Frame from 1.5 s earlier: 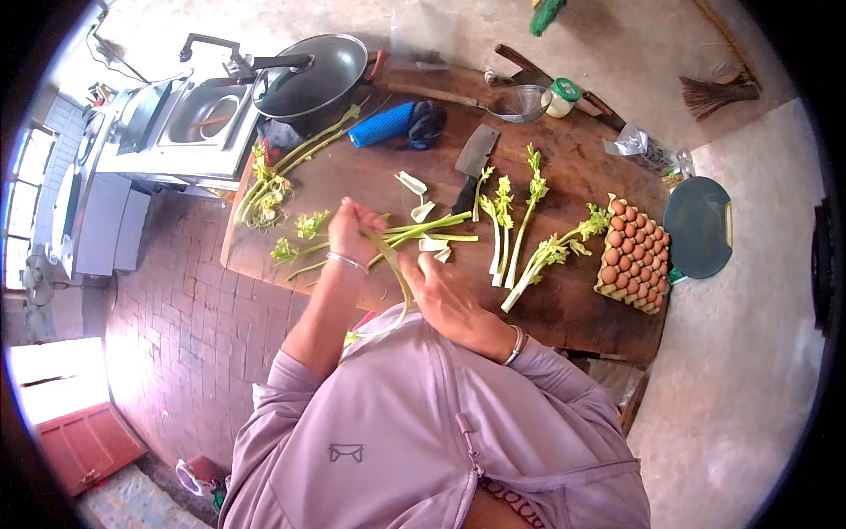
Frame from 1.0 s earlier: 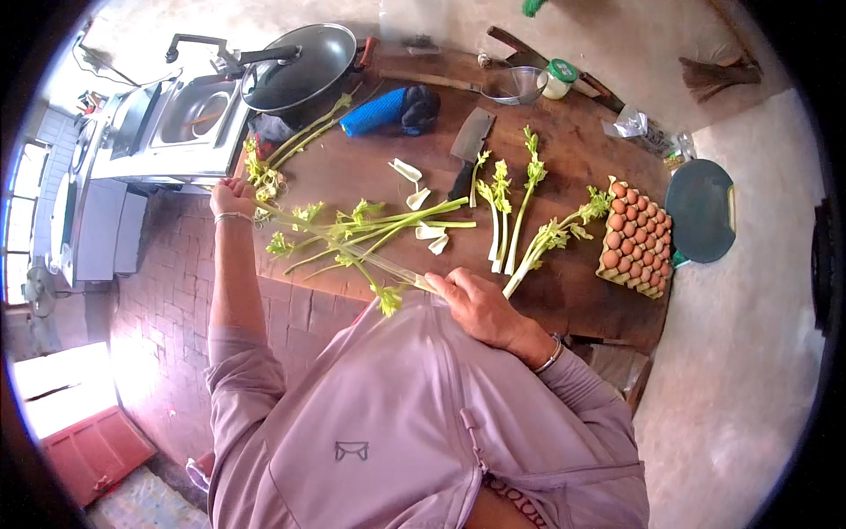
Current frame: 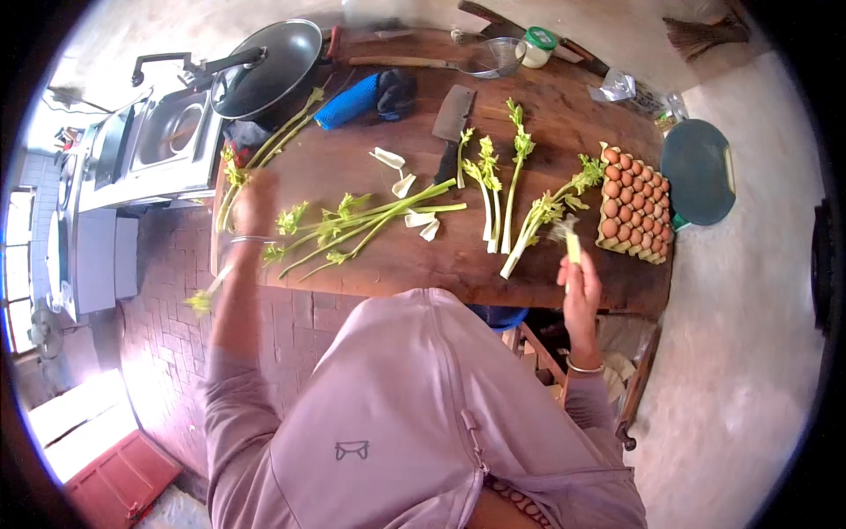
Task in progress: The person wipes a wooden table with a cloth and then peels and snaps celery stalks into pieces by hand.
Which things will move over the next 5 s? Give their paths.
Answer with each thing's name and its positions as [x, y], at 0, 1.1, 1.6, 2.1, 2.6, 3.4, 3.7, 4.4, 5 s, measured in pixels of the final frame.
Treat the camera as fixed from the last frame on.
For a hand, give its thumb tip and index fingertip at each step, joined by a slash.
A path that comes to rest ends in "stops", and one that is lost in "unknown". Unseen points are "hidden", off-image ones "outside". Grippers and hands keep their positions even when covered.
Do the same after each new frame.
celery stalk with thick pale base: [572, 247] [461, 241] [473, 242] [462, 239] [460, 243] [456, 249] [432, 267] [448, 242] [448, 248]
left hand: [265, 181]/[264, 177] [453, 217]/[453, 193] [467, 236]/[477, 222] [451, 207]/[445, 206] [459, 244]/[462, 235] [443, 280]/[446, 277] [416, 248]/[418, 242] [425, 278]/[429, 276] [431, 306]/[434, 302]
right hand: [575, 261]/[564, 255] [467, 232]/[445, 237] [479, 199]/[450, 193] [473, 191]/[455, 187] [470, 203]/[448, 197] [462, 212]/[444, 212] [457, 211]/[427, 210] [458, 208]/[435, 211] [450, 199]/[444, 201]

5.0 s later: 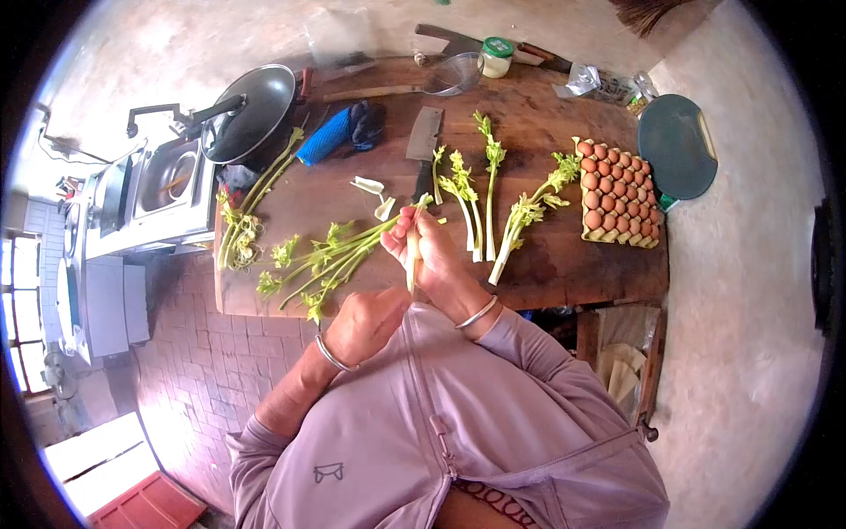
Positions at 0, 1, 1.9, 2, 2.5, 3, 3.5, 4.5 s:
celery stalk with thick pale base: [412, 254] [378, 221] [403, 232] [406, 239] [406, 277] [426, 230] [420, 246] [418, 243]
left hand: [401, 308]/[403, 304] [384, 241]/[375, 225] [392, 222]/[388, 217] [397, 231]/[393, 227] [393, 268]/[393, 257] [384, 325]/[385, 321] [219, 243]/[222, 241] [218, 234]/[219, 225]
right hand: [412, 210]/[405, 213] [383, 226]/[363, 203] [418, 213]/[384, 200] [412, 214]/[383, 202] [406, 230]/[385, 245] [443, 188]/[431, 201] [429, 216]/[414, 217] [430, 219]/[427, 226]

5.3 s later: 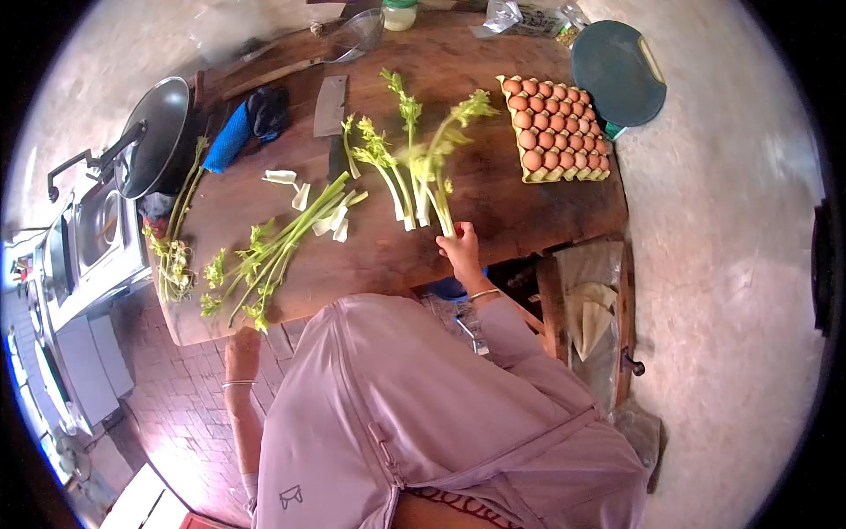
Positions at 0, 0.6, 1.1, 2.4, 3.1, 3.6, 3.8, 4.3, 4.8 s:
leafy celery heart: [438, 179] [465, 181] [372, 214] [348, 248] [367, 238] [275, 485] [266, 485] [405, 433] [405, 433]
slender leafy celery stalk: hidden hidden hidden [389, 184] [417, 177] [380, 219] [352, 212] [309, 285] [290, 233]
left hand: [255, 332]/[256, 338] [311, 311]/[309, 312] [378, 244]/[379, 234] [324, 237]/[335, 238] [350, 226]/[357, 225] outside outside [307, 323]/[293, 279] [303, 257]/[300, 237]
right hand: [438, 237]/[450, 226] [483, 214]/[471, 216] [386, 258]/[386, 248] [376, 248]/[376, 242] [416, 242]/[397, 239] [389, 255]/[372, 253] [369, 259]/[354, 255] [358, 287]/[353, 285] [419, 205]/[431, 199]

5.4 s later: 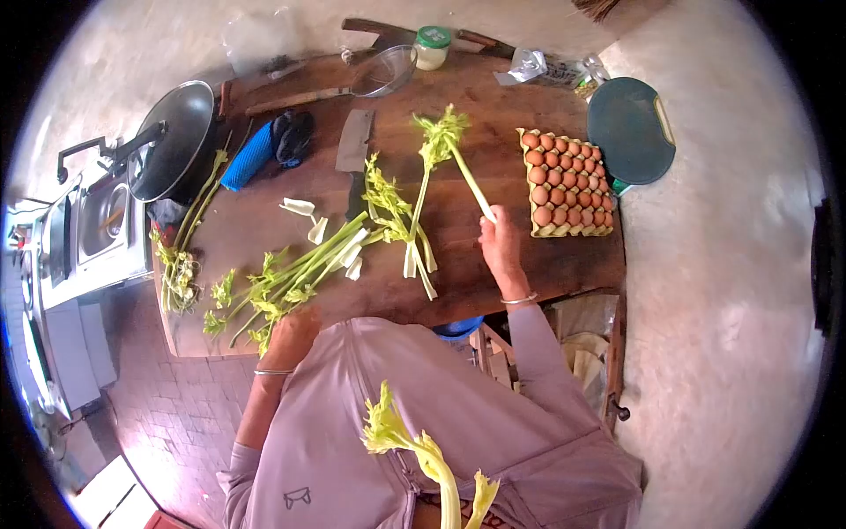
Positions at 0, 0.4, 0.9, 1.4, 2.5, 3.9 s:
long leafy celery stalk: [467, 172] [499, 158] [575, 142] [476, 112] [295, 246] [298, 278]
left hand: [316, 321]/[315, 315] [359, 283]/[367, 259] [348, 324]/[357, 301] [333, 308]/[343, 272] [271, 279]/[280, 251] [258, 277]/[260, 275]
right hand: [485, 219]/[488, 215] [559, 213]/[565, 197] [624, 209]/[633, 185] [570, 187]/[573, 162] [301, 289]/[274, 236] [422, 298]/[407, 275]

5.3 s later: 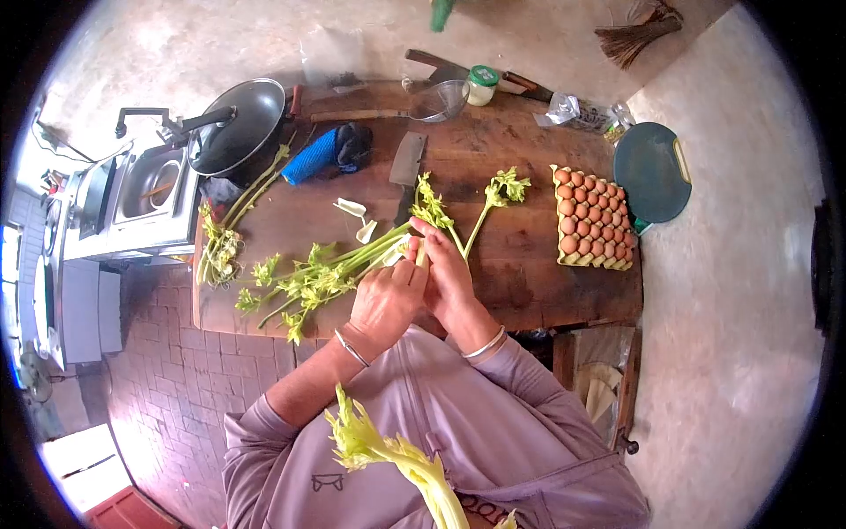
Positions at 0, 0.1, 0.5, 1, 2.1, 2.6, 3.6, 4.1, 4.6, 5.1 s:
celery stalk with bushy top: [478, 225] [478, 225] [478, 225] [478, 225] [478, 225] [478, 225] [478, 225] [474, 225] [483, 227] [417, 277]
left hand: [414, 285]/[416, 278] [411, 288]/[414, 277] [390, 284]/[390, 282] [372, 301]/[370, 300] [199, 258]/[201, 255] [180, 245]/[182, 241] [358, 256]/[354, 257] [360, 307]/[356, 307] [379, 308]/[380, 294] [416, 290]/[411, 283]
right hand: [427, 231]/[412, 222] [426, 232]/[412, 222] [389, 250]/[370, 253] [401, 225]/[389, 223] [405, 242]/[396, 233] [395, 238]/[384, 230] [434, 274]/[437, 267] [459, 270]/[472, 259] [489, 259]/[477, 253] [457, 275]/[451, 258]

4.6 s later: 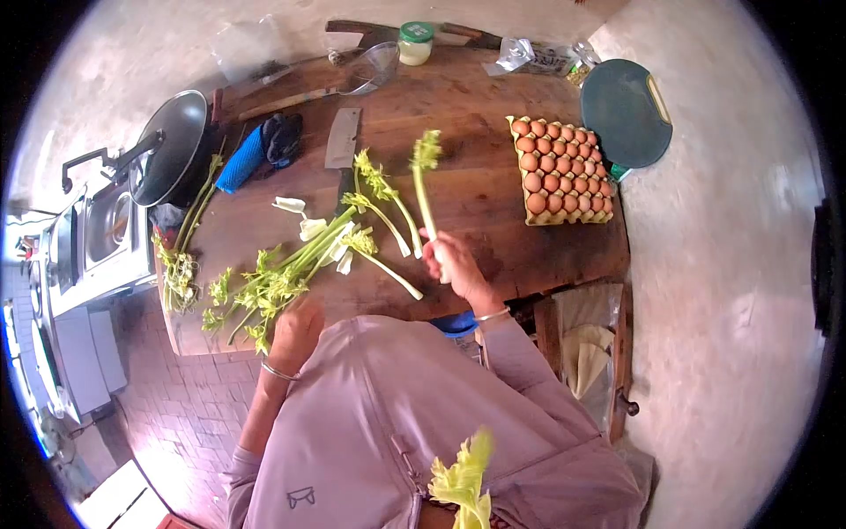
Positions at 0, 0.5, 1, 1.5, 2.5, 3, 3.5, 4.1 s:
celery stalk with bushy top: [424, 205] [339, 288] [296, 246] [261, 281] [281, 275] [289, 273] stops
left hand: [318, 318]/[319, 302] [335, 307]/[329, 300] [292, 285]/[287, 249] [221, 250]/[239, 246] [305, 272]/[296, 226] [311, 281]/[306, 276] [335, 335]/[332, 330] [178, 299]/[179, 296]
right hand: [433, 242]/[421, 235] [381, 280]/[370, 262] [284, 251]/[272, 215] [282, 311]/[257, 288] [343, 278]/[327, 258] [326, 264]/[311, 244] [348, 235]/[337, 223] [298, 237]/[287, 224]

